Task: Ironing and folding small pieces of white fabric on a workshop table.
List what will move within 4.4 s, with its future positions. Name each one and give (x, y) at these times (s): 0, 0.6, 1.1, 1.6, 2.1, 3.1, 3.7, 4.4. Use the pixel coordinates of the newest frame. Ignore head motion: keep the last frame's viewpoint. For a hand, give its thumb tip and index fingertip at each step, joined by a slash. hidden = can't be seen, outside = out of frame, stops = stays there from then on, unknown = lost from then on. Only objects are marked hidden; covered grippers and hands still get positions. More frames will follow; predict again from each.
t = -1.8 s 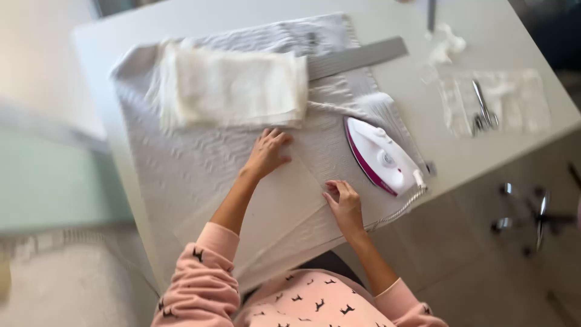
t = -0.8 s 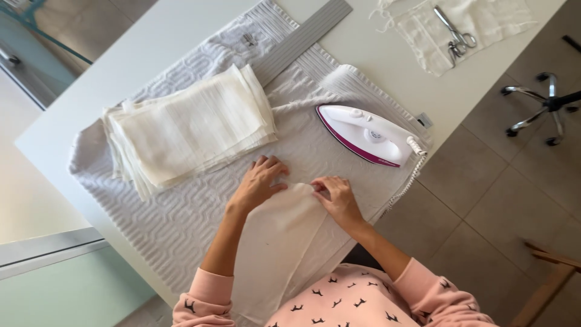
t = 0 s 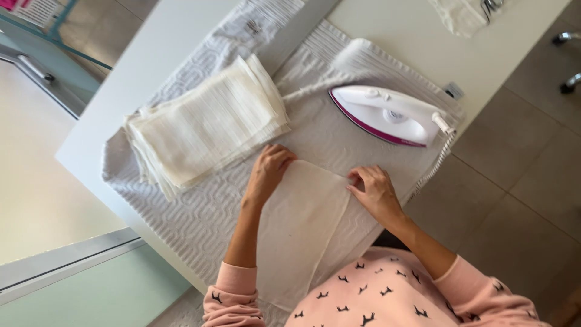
white and magenta iron: (386, 114) (386, 114) (386, 114) (386, 114) (386, 114) (396, 204) (369, 188) (333, 168)
sheer white fabric piece: (298, 232) (296, 230) (296, 234) (297, 232) (287, 235) (282, 232) (287, 230) (294, 231)
left hand: (293, 161)/(295, 160) (296, 156)/(298, 157) (286, 164)/(290, 163) (295, 167)/(294, 159) (342, 188)/(293, 161) (342, 184)/(292, 158) (303, 172)/(287, 157) (290, 179)/(275, 160)
right hand: (348, 191)/(349, 177) (342, 187)/(344, 178) (345, 188)/(347, 186) (347, 188)/(347, 188) (353, 193)/(351, 193) (394, 214)/(408, 205) (363, 196)/(379, 189) (317, 170)/(338, 162)

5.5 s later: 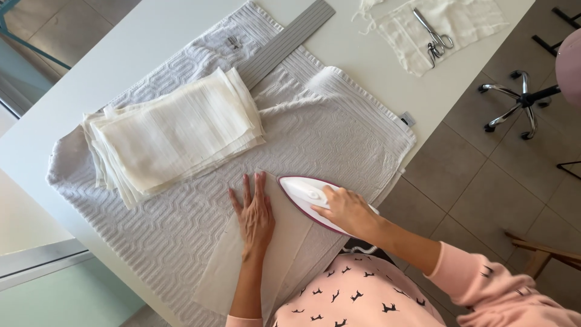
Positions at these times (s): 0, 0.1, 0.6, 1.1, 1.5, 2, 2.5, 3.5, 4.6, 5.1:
white and magenta iron: (322, 203) (330, 205) (333, 204) (295, 185) (296, 186) (323, 202) (319, 200) (365, 167) (364, 156) (364, 156)
sheer white fabric piece: (256, 250) (255, 247) (257, 248) (251, 248) (254, 252) (253, 248) (253, 247) (270, 246) (228, 249) (177, 260)
left hand: (267, 197)/(258, 174) (267, 196)/(258, 173) (266, 197)/(255, 175) (268, 206)/(252, 187) (270, 207)/(254, 188) (270, 206)/(252, 187) (269, 206)/(252, 187) (307, 193)/(305, 185) (219, 208)/(209, 179) (115, 183)/(84, 174)
right hand: (313, 206)/(329, 200) (322, 210)/(337, 205) (326, 211)/(342, 206) (282, 186)/(299, 177) (284, 186)/(303, 178) (312, 205)/(332, 199) (309, 204)/(327, 197) (357, 164)/(374, 159) (258, 277)/(254, 268) (266, 271)/(263, 269)

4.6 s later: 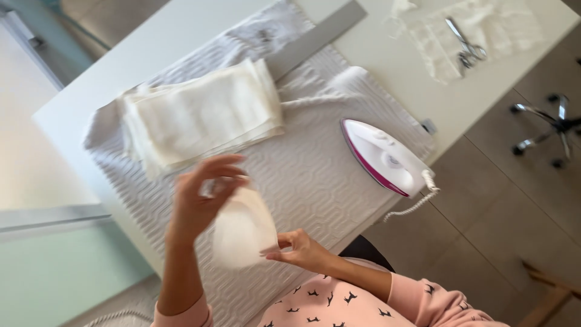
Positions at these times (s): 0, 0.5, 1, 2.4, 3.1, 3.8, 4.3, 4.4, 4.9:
white and magenta iron: (385, 158) (385, 158) (385, 158) (382, 163) (368, 225) (354, 224) (340, 233) (335, 234) (310, 248)
sheer white fabric piece: (243, 227) (197, 229) (259, 210) (252, 204) (255, 207) (255, 203) (255, 202) (254, 200) (251, 203)
left hand: (242, 186)/(238, 157) (151, 150)/(128, 138) (251, 144)/(242, 130) (310, 250)/(304, 248) (311, 249)/(302, 246) (274, 281)/(270, 283) (265, 282)/(261, 288) (264, 281)/(260, 288) (253, 286)/(248, 291)
right hand: (267, 261)/(263, 252) (274, 257)/(271, 254) (316, 250)/(307, 231) (380, 150)/(382, 140) (366, 248)/(372, 227) (350, 250)/(358, 230) (333, 260)/(342, 239) (329, 262)/(337, 241) (304, 277)/(312, 255)

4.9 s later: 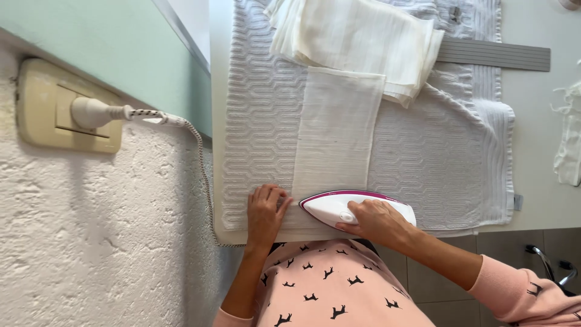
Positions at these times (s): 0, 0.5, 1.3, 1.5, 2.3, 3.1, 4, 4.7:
white and magenta iron: (354, 211) (347, 210) (391, 225) (393, 223) (344, 212) (506, 207) (484, 192) (484, 192)
sheer white fabric piece: (337, 138) (337, 139) (337, 139) (337, 139) (337, 139) (321, 155) (319, 94) (351, 41)
left hand: (293, 200)/(285, 200) (271, 195)/(273, 190) (299, 201)/(279, 193) (299, 200)/(279, 193) (260, 192)/(258, 186) (363, 94)/(366, 78) outside (354, 2)/outside
right hand: (340, 227)/(355, 217) (328, 225)/(342, 213) (380, 234)/(394, 227) (380, 232)/(395, 225) (332, 226)/(347, 217) (507, 187)/(545, 184) (389, 137)/(392, 132) outside

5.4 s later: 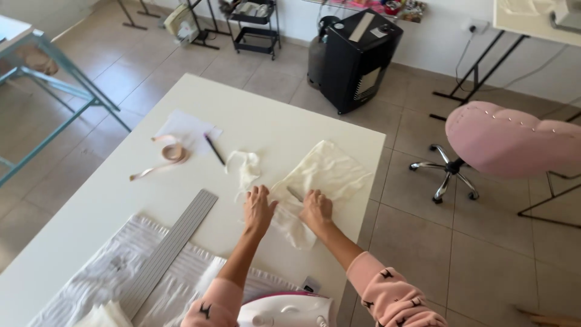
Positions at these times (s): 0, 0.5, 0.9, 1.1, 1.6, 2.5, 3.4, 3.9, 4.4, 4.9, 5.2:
white and magenta iron: (283, 311) (283, 311) (283, 311) (283, 311) (283, 311) (283, 311) (283, 311) (286, 320) outside outside outside
sheer white fabric piece: (320, 189) (314, 196) (311, 198) (307, 198) (258, 175) outside outside outside outside outside outside
metal scissors: (300, 197) (335, 196) (341, 190) (346, 186) (327, 193) (313, 216) stops
left hand: (278, 203)/(268, 195) (273, 201)/(266, 196) (272, 198)/(273, 201) (283, 189)/(289, 189) (260, 141)/(260, 144) outside outside outside outside outside outside
right hand: (307, 206)/(312, 196) (327, 189)/(331, 191) (336, 195)/(338, 195) (339, 191)/(342, 192) (319, 199)/(331, 189) outside outside outside/(279, 326) outside outside outside

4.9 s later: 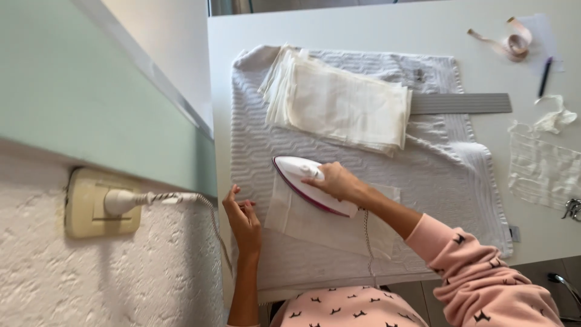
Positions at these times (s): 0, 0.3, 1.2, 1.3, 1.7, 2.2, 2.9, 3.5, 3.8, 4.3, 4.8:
white and magenta iron: (315, 185) (311, 220) (368, 249) (374, 241) (377, 232) (452, 211) (461, 216) stops
sheer white fabric piece: (331, 214) (331, 214) (337, 209) (336, 209) (337, 206) (338, 210) (322, 213) (336, 194) (334, 205) stops
left hand: (247, 203)/(236, 186) (238, 201)/(226, 185) (315, 197)/(305, 174) (315, 197)/(304, 174) (314, 197)/(305, 174) (288, 172)/(271, 162) (274, 147)/(268, 143) (369, 210)/(372, 205) (373, 273)/(370, 256) (376, 266)/(374, 263) (378, 262)/(371, 264)
right hand: (306, 189)/(322, 192) (306, 221)/(323, 219) (369, 246)/(378, 243) (376, 241)/(388, 241) (385, 226)/(395, 220) (451, 194)/(473, 192) (352, 232)/(351, 227) (378, 261)/(369, 238) (380, 259)/(376, 255) (381, 264)/(381, 260) (381, 262)/(383, 258)

